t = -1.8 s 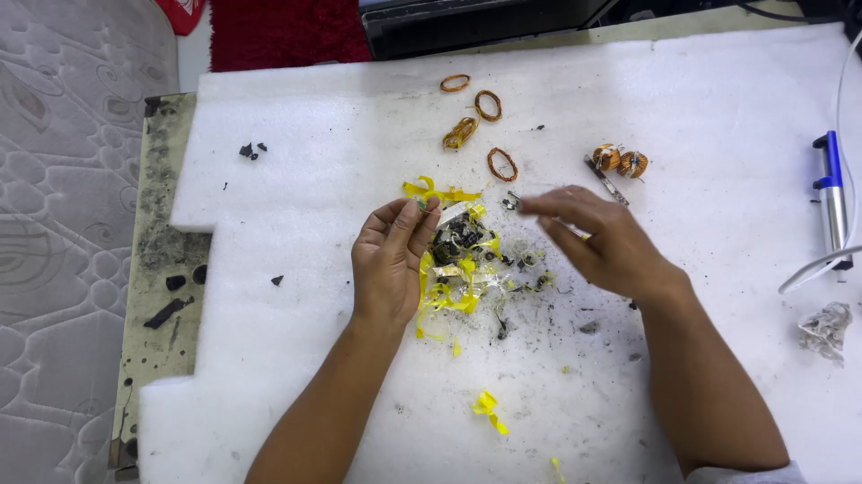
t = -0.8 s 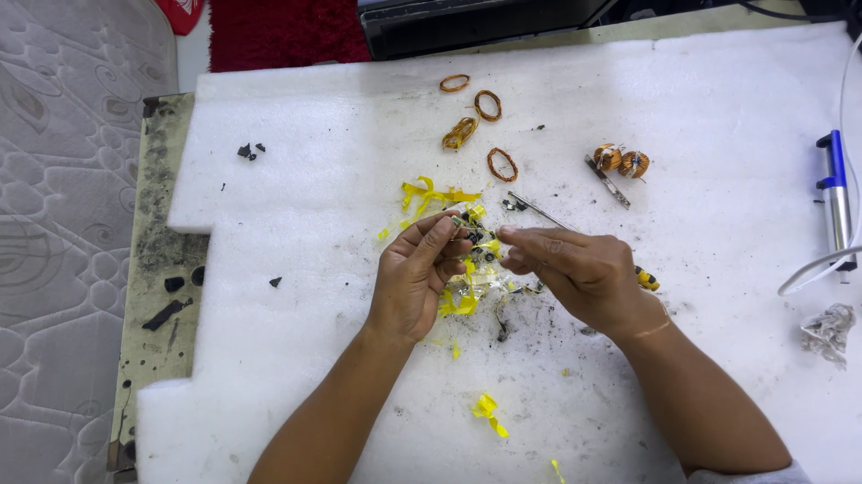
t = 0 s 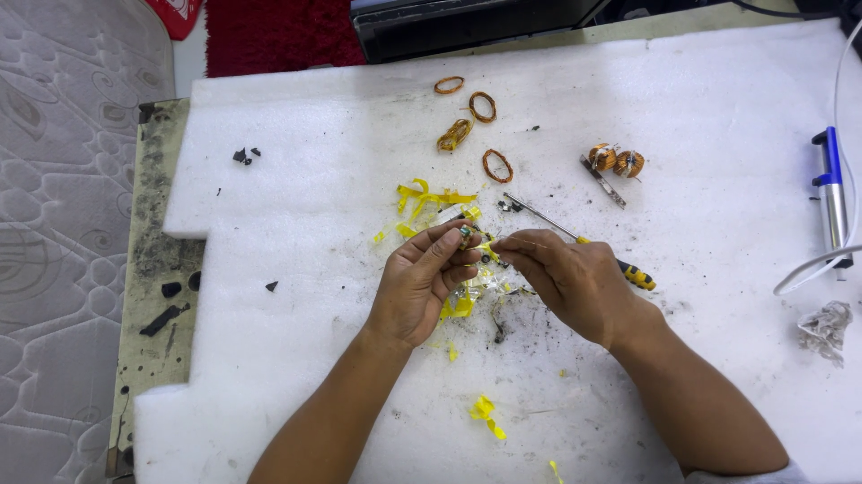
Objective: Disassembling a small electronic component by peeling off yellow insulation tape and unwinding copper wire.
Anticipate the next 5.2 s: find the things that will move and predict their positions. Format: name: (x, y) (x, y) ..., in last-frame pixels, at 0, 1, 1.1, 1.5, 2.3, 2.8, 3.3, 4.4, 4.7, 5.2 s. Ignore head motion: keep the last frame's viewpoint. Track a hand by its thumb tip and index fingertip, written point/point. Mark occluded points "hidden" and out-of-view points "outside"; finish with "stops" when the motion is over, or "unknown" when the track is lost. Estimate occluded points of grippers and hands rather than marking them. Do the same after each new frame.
small green toroid coil with copper wire: (466, 233) (477, 239) (477, 239) (481, 242) (473, 243) (479, 255) (499, 292) (500, 309) (497, 314) (488, 282)
left hand: (453, 236)/(466, 222) (466, 246)/(475, 227) (465, 245)/(474, 226) (469, 249)/(478, 229) (462, 241)/(469, 220) (469, 243)/(481, 235) (502, 276)/(507, 278) (506, 293)/(509, 295) (507, 297)/(509, 299) (492, 270)/(495, 276)
right hand: (510, 255)/(498, 240) (502, 258)/(492, 254) (502, 258)/(494, 255) (497, 261)/(491, 257) (490, 267)/(490, 259) (522, 241)/(501, 233) (510, 242)/(495, 246) (534, 210)/(525, 205) (621, 151)/(610, 140) (500, 263)/(492, 257)

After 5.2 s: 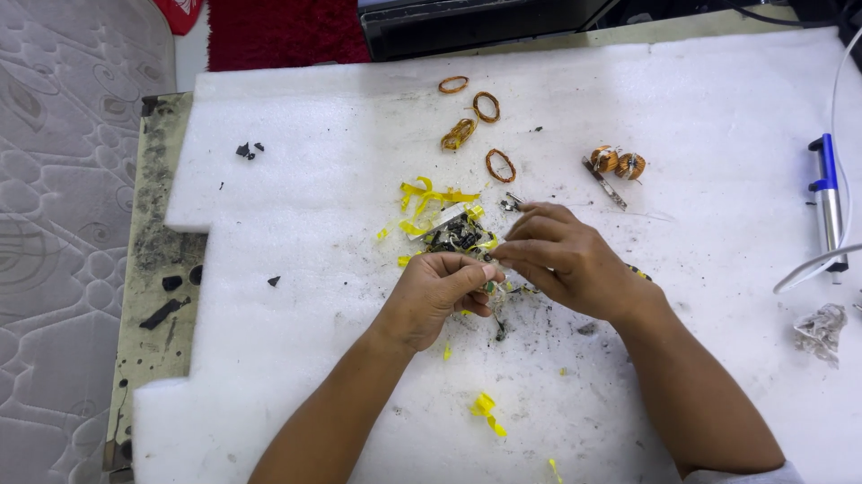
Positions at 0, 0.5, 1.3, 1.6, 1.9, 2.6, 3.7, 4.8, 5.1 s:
small green toroid coil with copper wire: (489, 281) (513, 314) (474, 231) (405, 191) (422, 198) (464, 228) (486, 235) stops
left hand: (494, 269)/(496, 275) (522, 294)/(524, 307) (461, 236)/(472, 222) (401, 199)/(398, 184) (418, 208)/(419, 186) (466, 236)/(463, 205) (476, 248)/(477, 227) (488, 253)/(487, 229) (484, 254)/(485, 226)
right hand: (501, 262)/(494, 256) (531, 211)/(518, 208) (579, 178)/(566, 174) (520, 233)/(506, 232) (586, 190)/(584, 132) (490, 264)/(480, 255) (504, 244)/(504, 240) (503, 245)/(494, 235) (515, 237)/(510, 232)

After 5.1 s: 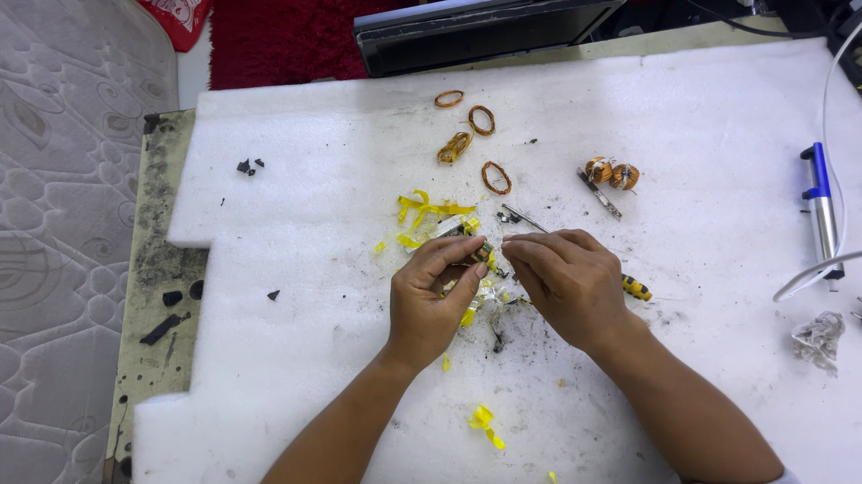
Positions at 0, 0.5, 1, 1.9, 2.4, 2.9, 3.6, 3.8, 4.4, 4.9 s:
small green toroid coil with copper wire: (482, 251) (478, 250) (430, 224) (492, 275) (493, 278) (494, 296) (491, 269) (491, 270) (488, 273) (512, 288)
left hand: (479, 266)/(479, 239) (476, 264)/(478, 231) (433, 238)/(430, 209) (483, 284)/(501, 263) (483, 285)/(504, 265) (485, 297)/(509, 281) (479, 275)/(501, 252) (481, 279)/(499, 254) (492, 275)/(500, 264) (517, 299)/(524, 275)
right hand: (510, 249)/(504, 244) (495, 260)/(493, 235) (846, 229)/(792, 263) (565, 188)/(560, 192) (554, 213)/(551, 175) (557, 191)/(547, 187) (532, 237)/(539, 178) (499, 260)/(483, 246) (513, 240)/(496, 232) (545, 205)/(531, 197)

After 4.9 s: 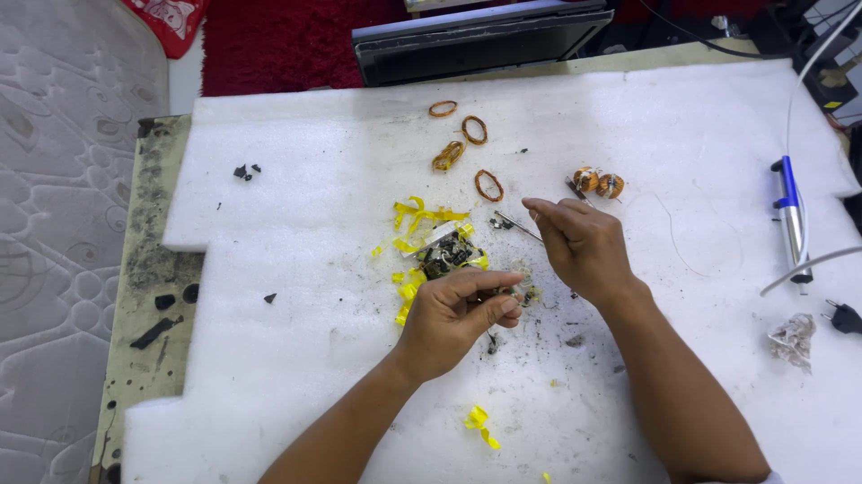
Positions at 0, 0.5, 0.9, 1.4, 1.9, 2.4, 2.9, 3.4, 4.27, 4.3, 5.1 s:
small green toroid coil with copper wire: (506, 292) (430, 229) (383, 212) (344, 215) (395, 224) (460, 250) (464, 261) (491, 290) (451, 238) stops
left hand: (512, 302)/(518, 279) (431, 240)/(428, 223) (382, 223)/(373, 207) (349, 218)/(343, 211) (391, 231)/(393, 215) (459, 260)/(471, 242) (462, 267)/(479, 249) (493, 298)/(505, 284) (444, 248)/(445, 230) stops
right hand: (537, 212)/(523, 204) (535, 225)/(518, 219) (538, 214)/(533, 215) (644, 170)/(630, 147) (535, 189)/(553, 181) (539, 200)/(537, 181) (495, 255)/(471, 242) (554, 221)/(532, 216) (578, 242)/(568, 241) (582, 241)/(571, 240) (572, 263)/(568, 259)

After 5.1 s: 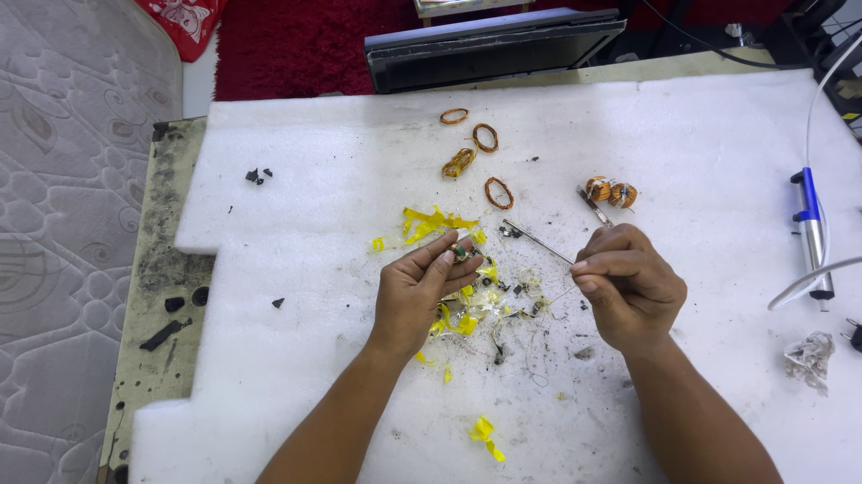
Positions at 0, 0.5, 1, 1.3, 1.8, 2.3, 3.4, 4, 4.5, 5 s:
small green toroid coil with copper wire: (459, 251) (463, 249) (459, 250) (458, 250) (475, 260) (462, 251) (479, 261) (489, 266) (490, 282) (500, 311)
left hand: (451, 257)/(457, 231) (457, 256)/(459, 235) (454, 256)/(455, 237) (453, 256)/(455, 236) (471, 269)/(474, 245) (453, 260)/(462, 235) (471, 272)/(472, 247) (485, 276)/(488, 255) (482, 287)/(493, 264) (494, 313)/(507, 294)
right hand: (582, 274)/(577, 270) (561, 286)/(558, 282) (512, 331)/(512, 327) (510, 310)/(489, 284) (501, 294)/(492, 256) (525, 267)/(532, 271) (507, 295)/(510, 301) (499, 283)/(501, 284) (545, 241)/(504, 264) (577, 207)/(566, 214)

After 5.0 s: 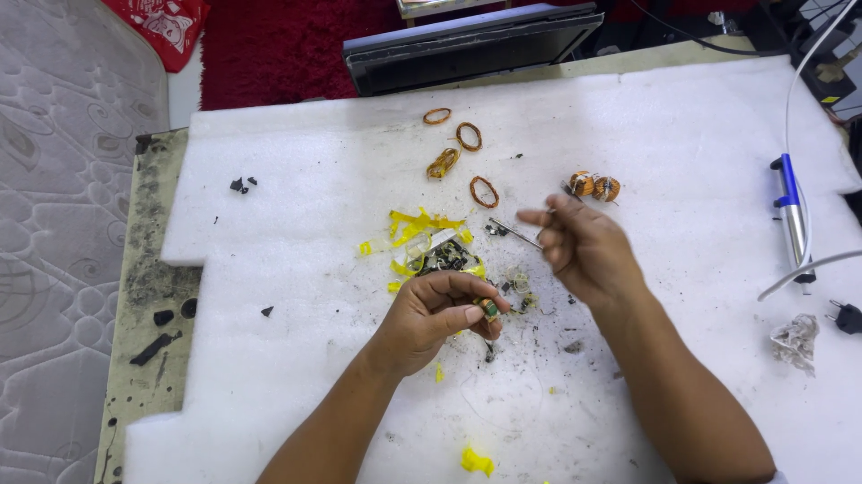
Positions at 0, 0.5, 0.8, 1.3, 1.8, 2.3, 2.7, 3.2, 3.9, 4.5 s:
small green toroid coil with copper wire: (488, 309) (482, 288) (471, 291) (477, 291) (472, 275) (482, 286) (480, 297) (490, 303) (468, 270) (471, 271)
left hand: (482, 311)/(494, 292) (476, 304)/(486, 273) (486, 308)/(484, 279) (466, 288)/(479, 277) (469, 284)/(475, 265) (486, 294)/(482, 284) (487, 301)/(483, 301) (495, 305)/(490, 307) (473, 281)/(470, 257) (468, 276)/(473, 261)
right hand: (561, 202)/(551, 209) (555, 203)/(547, 200) (490, 257)/(474, 249) (569, 193)/(568, 196) (513, 256)/(493, 205) (501, 256)/(485, 252) (574, 186)/(554, 183) (556, 184)/(537, 167) (496, 260)/(496, 255) (480, 277)/(485, 282)

